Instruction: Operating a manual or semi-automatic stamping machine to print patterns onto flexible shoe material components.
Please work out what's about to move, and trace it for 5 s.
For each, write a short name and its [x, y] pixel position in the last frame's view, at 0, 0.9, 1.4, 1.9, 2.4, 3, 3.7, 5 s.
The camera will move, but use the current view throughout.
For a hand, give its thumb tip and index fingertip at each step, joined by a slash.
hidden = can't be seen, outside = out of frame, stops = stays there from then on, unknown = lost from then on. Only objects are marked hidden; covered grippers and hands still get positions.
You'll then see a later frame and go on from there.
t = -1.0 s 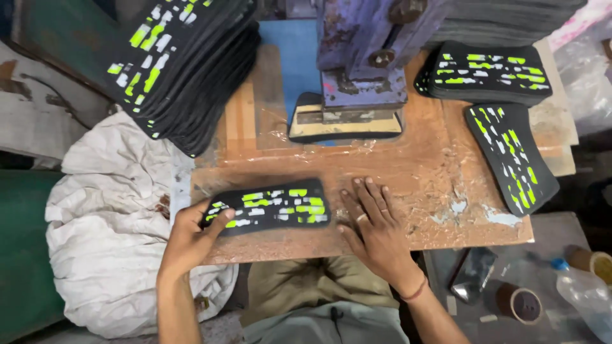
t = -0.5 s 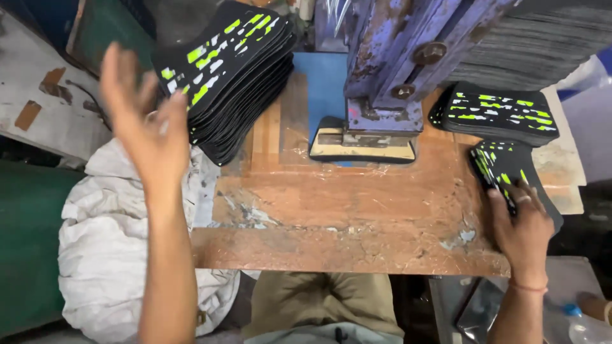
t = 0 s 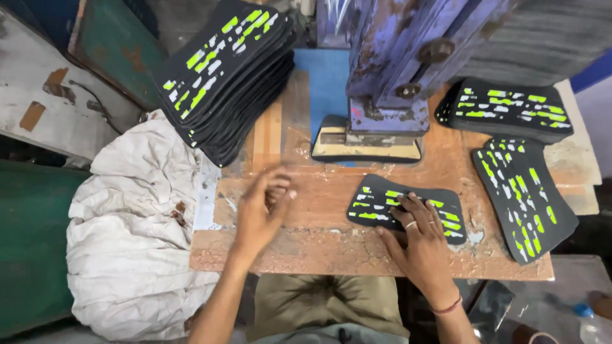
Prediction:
black shoe piece with green and white print: [366, 156] [282, 208] [287, 217] [285, 213] [215, 56] stops
black shoe piece with green and white print: [406, 210] [438, 175] [369, 157] [367, 155] [367, 155] [367, 155] [371, 153] [284, 213]
black shoe piece with green and white print: [523, 203] [523, 203] [523, 203] [523, 203] [521, 190] [403, 209] [403, 210] [368, 160]
left hand: [292, 192]/[285, 168] [245, 229]/[250, 215] [254, 224]/[253, 224] [251, 225]/[253, 221] [180, 79]/[127, 34] [296, 196]/[289, 174] [330, 163]/[324, 140] [247, 224]/[250, 221]
right hand: [380, 230]/[393, 210] [379, 213]/[407, 173] [329, 205]/[338, 168] [351, 251]/[357, 214] [475, 195]/[504, 175] [381, 233]/[389, 213] [361, 255]/[379, 217] [351, 247]/[357, 212]

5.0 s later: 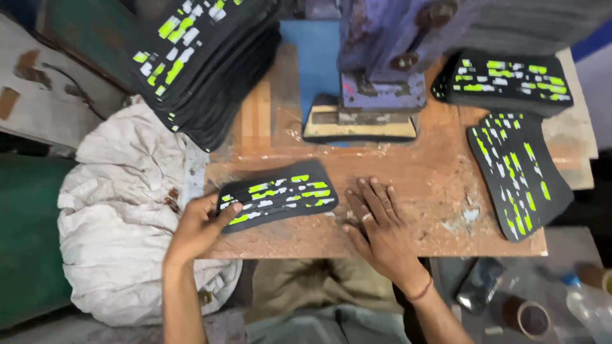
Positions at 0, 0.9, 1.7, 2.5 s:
black shoe piece with green and white print: [275, 196] [186, 38] stops
black shoe piece with green and white print: [361, 136] [361, 136] [364, 128] [283, 213]
black shoe piece with green and white print: [518, 180] [406, 194] [406, 188] [356, 140]
left hand: [239, 209]/[242, 205] [282, 185]/[277, 165] [316, 139]/[313, 118] [250, 215]/[249, 216]
right hand: [346, 228]/[351, 193] [398, 215]/[407, 200] [368, 226]/[385, 193] [318, 185]/[326, 146]

